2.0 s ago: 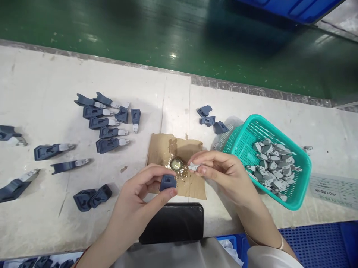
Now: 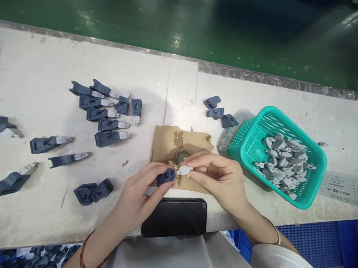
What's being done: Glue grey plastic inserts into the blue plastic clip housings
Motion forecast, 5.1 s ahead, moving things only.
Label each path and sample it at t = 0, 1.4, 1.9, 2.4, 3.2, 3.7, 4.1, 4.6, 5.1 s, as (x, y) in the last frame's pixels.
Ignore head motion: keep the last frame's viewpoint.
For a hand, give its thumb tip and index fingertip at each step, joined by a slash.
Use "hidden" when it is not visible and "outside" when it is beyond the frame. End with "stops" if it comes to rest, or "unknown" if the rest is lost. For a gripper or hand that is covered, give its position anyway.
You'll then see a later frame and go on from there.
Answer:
blue clip housing: (166, 177) (165, 185) (161, 199) (59, 147) stops
grey plastic insert: (184, 170) (177, 180) (178, 187) (77, 140) stops
blue clip housing: (102, 190) (102, 190) (102, 190) (102, 190) (102, 190) (122, 180) (123, 178) (160, 184) (158, 183)
grey plastic insert: hidden hidden hidden hidden hidden (260, 149) (276, 150) (226, 161) (183, 158)
left hand: (169, 181)/(173, 174) (169, 185)/(173, 184) (168, 198)/(173, 197) (65, 163)/(47, 146) (114, 184)/(122, 174) (121, 186)/(129, 168) (121, 188)/(126, 169) (161, 181)/(165, 169) (162, 187)/(165, 175)
right hand: (184, 174)/(187, 169) (178, 182)/(179, 179) (177, 188)/(176, 195) (263, 147)/(262, 142) (263, 160)/(257, 158) (260, 152)/(257, 148) (276, 149)/(274, 146) (226, 151)/(234, 160) (185, 160)/(190, 171)

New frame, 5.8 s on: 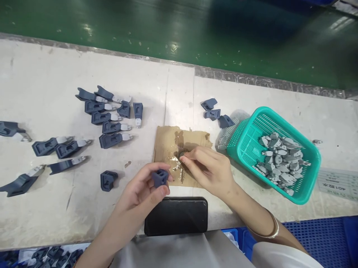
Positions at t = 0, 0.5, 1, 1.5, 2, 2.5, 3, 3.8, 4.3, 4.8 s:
blue clip housing: (160, 179) (153, 169) (215, 121) stops
blue clip housing: (108, 180) (108, 180) (108, 181) (108, 182) (140, 179) (149, 178) (156, 180) (168, 176) stops
grey plastic insert: (182, 158) (189, 158) (193, 160) (186, 157) (184, 156) (185, 157) (185, 156) (191, 164) (181, 170) (176, 172)
left hand: (166, 182)/(169, 170) (161, 169)/(157, 161) (181, 134)/(186, 118) (117, 183)/(117, 174) (139, 175)/(137, 163) (150, 175)/(147, 165) (162, 179)/(157, 177) (173, 174)/(175, 181) (171, 176)/(176, 183) (170, 176)/(174, 181)
right hand: (185, 158)/(187, 168) (191, 154)/(195, 164) (195, 155)/(200, 166) (190, 156)/(192, 164) (189, 157)/(192, 167) (189, 156)/(193, 167) (188, 157)/(190, 168) (192, 156)/(196, 166) (181, 165)/(184, 175) (177, 170)/(182, 179)

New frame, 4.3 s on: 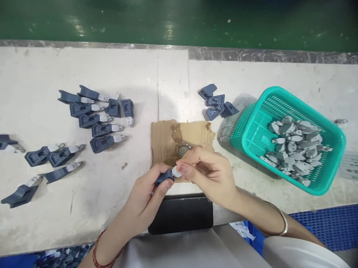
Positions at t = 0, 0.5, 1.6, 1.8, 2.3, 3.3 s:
blue clip housing: (164, 178) (161, 178) (9, 203) hidden hidden hidden
group of assembled blue and grey clips: (97, 118) (97, 118) (104, 127) (87, 128) outside outside
left hand: (169, 176)/(175, 182) (167, 176)/(173, 181) (87, 183)/(32, 170) (90, 174)/(30, 161) outside (48, 257)/(35, 266)
right hand: (177, 166)/(181, 176) (174, 171)/(179, 180) (124, 166)/(103, 107) (102, 169)/(63, 120) outside outside

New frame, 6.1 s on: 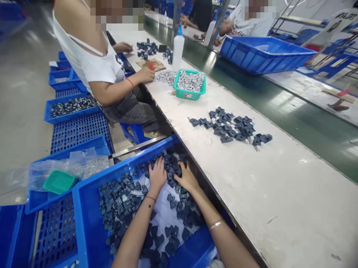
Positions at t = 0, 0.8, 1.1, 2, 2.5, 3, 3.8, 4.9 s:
handful of blue clip housings: hidden hidden hidden (139, 229) (128, 230) (123, 235) (198, 198) (283, 207)
right hand: (174, 171)/(177, 164) (186, 173)/(192, 167) (173, 205)/(177, 197) (143, 223)/(149, 202) (128, 236)/(130, 218) (120, 241)/(121, 230) (215, 216)/(209, 191) (163, 217)/(166, 200)

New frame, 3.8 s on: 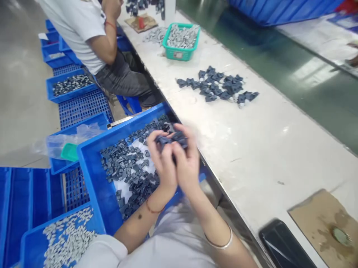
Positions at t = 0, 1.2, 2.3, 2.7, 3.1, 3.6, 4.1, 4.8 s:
handful of blue clip housings: (171, 141) (247, 151) (247, 151) (247, 151) (247, 151) (247, 151) hidden hidden
handful of blue clip housings: hidden (138, 191) (130, 195) (124, 198) (126, 180) (218, 128) (255, 145) (253, 144)
left hand: (166, 145)/(164, 136) (130, 183)/(124, 181) (128, 189)/(122, 188) (121, 185)/(117, 184) (116, 173)/(114, 166) (223, 122)/(220, 112) (264, 131)/(262, 126) unknown
right hand: (174, 143)/(173, 127) (150, 166)/(155, 156) (134, 219)/(129, 187) (127, 212)/(118, 191) (128, 197)/(118, 175) (219, 163)/(221, 127) (272, 164)/(277, 137) outside/(357, 185)

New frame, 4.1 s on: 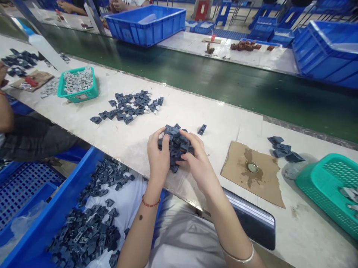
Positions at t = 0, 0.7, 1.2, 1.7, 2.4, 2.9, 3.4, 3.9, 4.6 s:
blue clip housing: hidden hidden hidden hidden (205, 164) (200, 166) (233, 165) (252, 163) (247, 163)
grey plastic insert: hidden hidden hidden hidden (347, 187) outside (300, 162) (274, 158) (260, 160)
right hand: (184, 156)/(178, 133) (230, 159)/(220, 145) outside (346, 212)/(323, 200) (350, 191)/(340, 187) outside (305, 161)/(298, 159) (273, 162)/(273, 154) (264, 167)/(260, 159)

